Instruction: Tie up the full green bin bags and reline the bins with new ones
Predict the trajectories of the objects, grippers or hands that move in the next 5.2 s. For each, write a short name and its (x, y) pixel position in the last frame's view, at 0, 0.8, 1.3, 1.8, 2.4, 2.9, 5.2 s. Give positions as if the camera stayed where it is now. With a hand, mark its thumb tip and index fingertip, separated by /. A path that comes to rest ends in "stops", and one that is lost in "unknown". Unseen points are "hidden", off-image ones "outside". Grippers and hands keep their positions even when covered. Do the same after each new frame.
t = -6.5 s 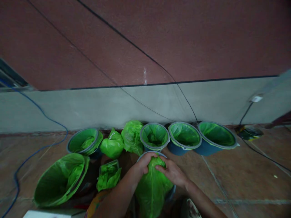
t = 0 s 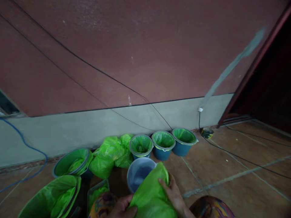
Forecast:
empty green bin liner: (152, 195) (163, 181) (170, 169) (158, 188) (160, 203) (168, 190) hidden
left hand: (140, 205)/(143, 202) (135, 175)/(134, 167) (150, 174)/(151, 168) (147, 166)/(152, 159) (143, 162)/(147, 157) (136, 164)/(140, 159) unknown

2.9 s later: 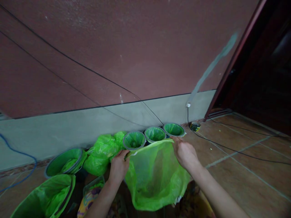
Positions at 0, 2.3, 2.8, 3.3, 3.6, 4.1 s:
empty green bin liner: (156, 174) hidden (126, 184) (118, 189) (122, 183) (124, 173)

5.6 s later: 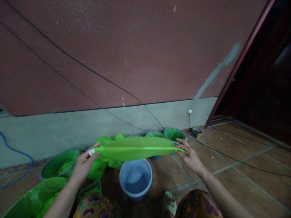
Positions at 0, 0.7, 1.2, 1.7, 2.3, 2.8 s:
empty green bin liner: (137, 149) (137, 164) (139, 170) (141, 167) (140, 169) (144, 154)
left hand: (101, 152)/(102, 148) (98, 147)/(98, 150) (107, 158)/(110, 155) (108, 165)/(111, 153) (110, 163)/(111, 156) (102, 153)/(102, 143)
right hand: (176, 150)/(174, 150) (176, 142)/(175, 145) (174, 146)/(173, 149) (175, 145)/(175, 149) (174, 164)/(173, 151) unknown

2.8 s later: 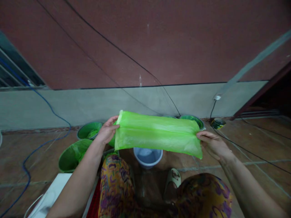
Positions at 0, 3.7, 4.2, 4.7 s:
empty green bin liner: (158, 133) (147, 149) (146, 149) (151, 150)
left hand: (120, 126)/(120, 118) (148, 144)/(149, 146) (140, 137)/(140, 135) (144, 153)/(143, 147)

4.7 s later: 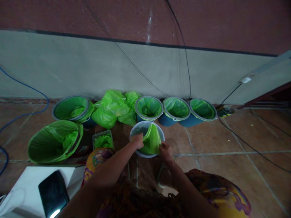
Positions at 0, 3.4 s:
empty green bin liner: (151, 140) (146, 143)
left hand: (143, 145)/(142, 136) (134, 135)/(128, 125)
right hand: (160, 145)/(158, 143) (165, 141)/(164, 132)

